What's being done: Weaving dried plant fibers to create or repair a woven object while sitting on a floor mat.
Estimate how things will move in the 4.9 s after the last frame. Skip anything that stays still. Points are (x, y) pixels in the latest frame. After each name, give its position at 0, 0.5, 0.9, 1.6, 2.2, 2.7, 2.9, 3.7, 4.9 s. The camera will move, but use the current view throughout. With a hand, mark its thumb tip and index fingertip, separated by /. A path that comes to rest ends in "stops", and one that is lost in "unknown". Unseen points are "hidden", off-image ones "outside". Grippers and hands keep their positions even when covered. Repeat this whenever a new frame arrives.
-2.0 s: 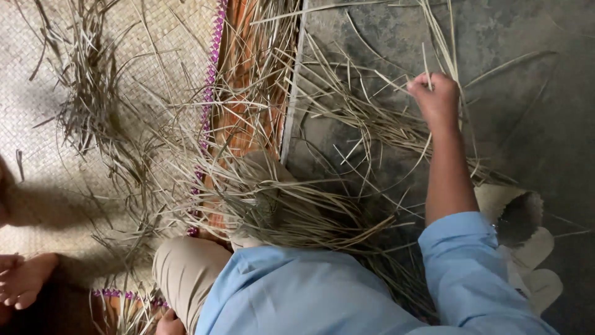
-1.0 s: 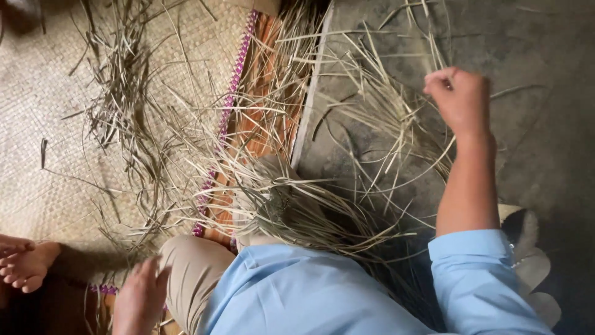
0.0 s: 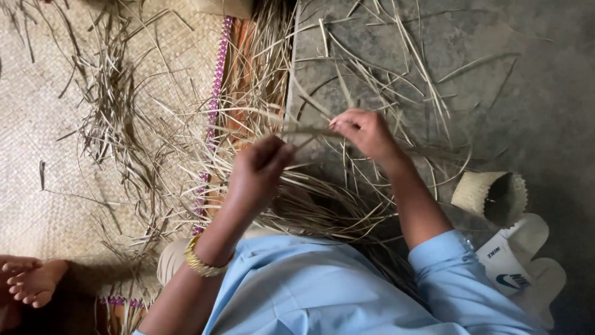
long dried fiber strip: (311, 132) (252, 175) (205, 156) (238, 185) (263, 208) (251, 176) (264, 178) (255, 204) (315, 165)
loose bunch of dried fibers: (390, 116) (386, 91) (397, 99) (430, 86) (417, 79) stops
left hand: (292, 149)/(293, 159) (110, 203)/(122, 210) (140, 192)/(154, 197) (51, 303)/(48, 299) (250, 221)/(257, 208) (129, 252)/(128, 244) (121, 258)/(127, 254) (252, 211)/(255, 205) (285, 195)/(287, 184)
right hand: (339, 125)/(334, 126) (407, 104)/(406, 101) (320, 152)/(316, 129) (443, 109)/(451, 106) (281, 215)/(267, 201) (347, 128)/(341, 127) (391, 114)/(384, 117) (268, 197)/(262, 196) (349, 150)/(341, 152)

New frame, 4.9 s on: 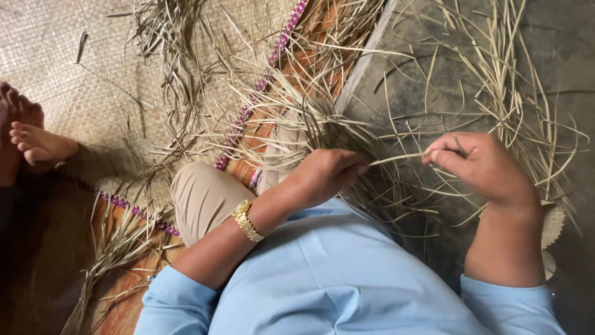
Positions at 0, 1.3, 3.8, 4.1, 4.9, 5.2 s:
long dried fiber strip: (397, 158) (240, 140) (338, 146) (371, 129) (329, 131) (333, 148)
left hand: (357, 175)/(362, 165) (152, 145)/(149, 154) (318, 135)/(330, 137) (332, 158)/(339, 154) (322, 144)/(323, 141) (335, 140)/(328, 126)
right hand: (436, 159)/(424, 157) (314, 132)/(313, 131) unknown

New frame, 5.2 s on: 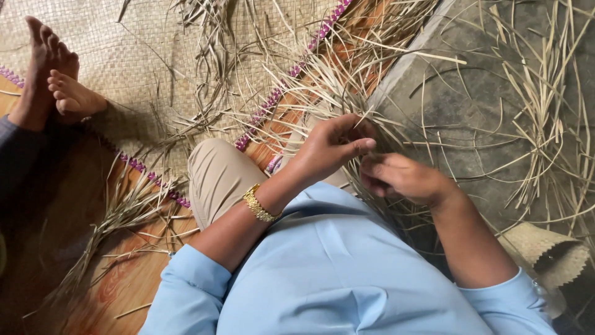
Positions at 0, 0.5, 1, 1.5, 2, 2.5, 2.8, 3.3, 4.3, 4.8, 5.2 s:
long dried fiber strip: (368, 152) (377, 142) (355, 152) (372, 122) (398, 128) (347, 152) (349, 134) (345, 139) (343, 124) (343, 124) (348, 118)
left hand: (375, 144)/(367, 128) (330, 142)/(329, 139) (346, 157)/(351, 147) (253, 122)/(257, 113) (263, 132)/(261, 137) (332, 149)/(339, 149) (328, 145)/(328, 122) (332, 144)/(340, 150) (330, 120)/(325, 118) (330, 126)/(328, 124) (332, 123)/(328, 122)
right hand: (367, 163)/(364, 184) (427, 152)/(419, 141) (366, 159)/(361, 161) (508, 138)/(501, 135) (580, 143)/(571, 140) (377, 151)/(368, 151) (378, 129)/(372, 142) (353, 130)/(357, 145) (355, 128)/(351, 123) (358, 128)/(356, 118) (368, 118)/(360, 110)

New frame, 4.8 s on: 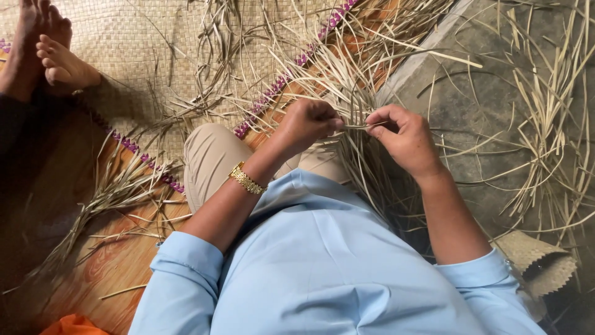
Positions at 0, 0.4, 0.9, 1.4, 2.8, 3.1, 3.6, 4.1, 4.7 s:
long dried fiber strip: (354, 127) (360, 121) (362, 125) (358, 126) (352, 124) (337, 124) (325, 119) (350, 119) (287, 109)
left hand: (341, 128)/(339, 125) (343, 125)/(339, 123) (344, 125)/(339, 121) (343, 125)/(339, 123) (341, 125)/(341, 121) (306, 127)/(307, 120) (261, 100)/(263, 96) (325, 117)/(325, 119) (208, 106)/(201, 104)
right hand: (369, 132)/(368, 121) (381, 123)/(374, 114) (382, 130)/(372, 119) (373, 128)/(375, 127) (364, 125)/(364, 118) (368, 127)/(367, 125) (367, 122)/(366, 118) (364, 121)/(362, 118) (363, 120)/(363, 117)

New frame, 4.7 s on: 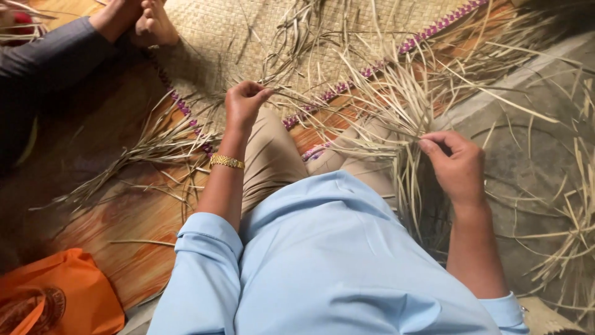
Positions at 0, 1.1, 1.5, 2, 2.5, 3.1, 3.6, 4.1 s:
long dried fiber strip: (349, 115) (414, 133) (432, 134) (476, 156) (419, 132) (419, 144) (415, 140) (410, 138)
left hand: (273, 93)/(266, 90) (371, 118)/(374, 119) (372, 116)/(374, 117) (364, 115)/(369, 113) (369, 126)/(378, 122) (400, 138)/(403, 137) (399, 142)/(400, 138) (396, 141)/(397, 139)
right hand: (422, 144)/(423, 141) (457, 158)/(457, 154) (496, 163)/(494, 159) outside outside (432, 154)/(432, 143) (429, 149)/(429, 131) (419, 147)/(423, 137)

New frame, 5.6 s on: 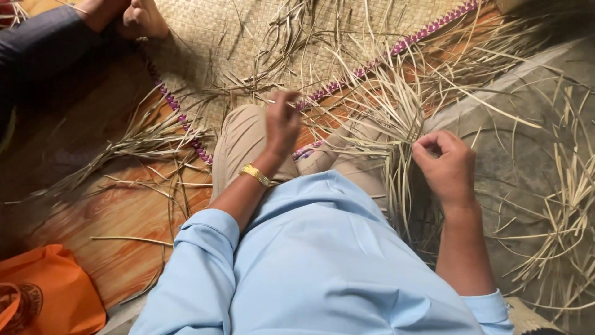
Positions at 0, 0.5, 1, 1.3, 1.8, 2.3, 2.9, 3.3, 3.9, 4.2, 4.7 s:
long dried fiber strip: (390, 140) (391, 141) (393, 142) (402, 138) (413, 134) (420, 138) (416, 139) (417, 140) (379, 131) (352, 123) (347, 117)
left hand: (299, 108)/(300, 93) (339, 162)/(365, 134) (337, 143)/(359, 115) (369, 131)/(391, 119) (393, 134)/(395, 130) (391, 135)/(393, 131) (389, 137)/(393, 132) (390, 136)/(394, 132) (344, 126)/(345, 120) (283, 107)/(282, 105) (280, 95)/(275, 96)
right hand: (414, 148)/(418, 148) (417, 150)/(420, 149) (418, 149)/(420, 147) (417, 149)/(419, 145) (426, 151)/(427, 135) (445, 149)/(449, 135) (449, 151)/(442, 136) (449, 144)/(437, 133) (414, 142)/(415, 144) (417, 138)/(417, 142) (416, 138)/(413, 139)

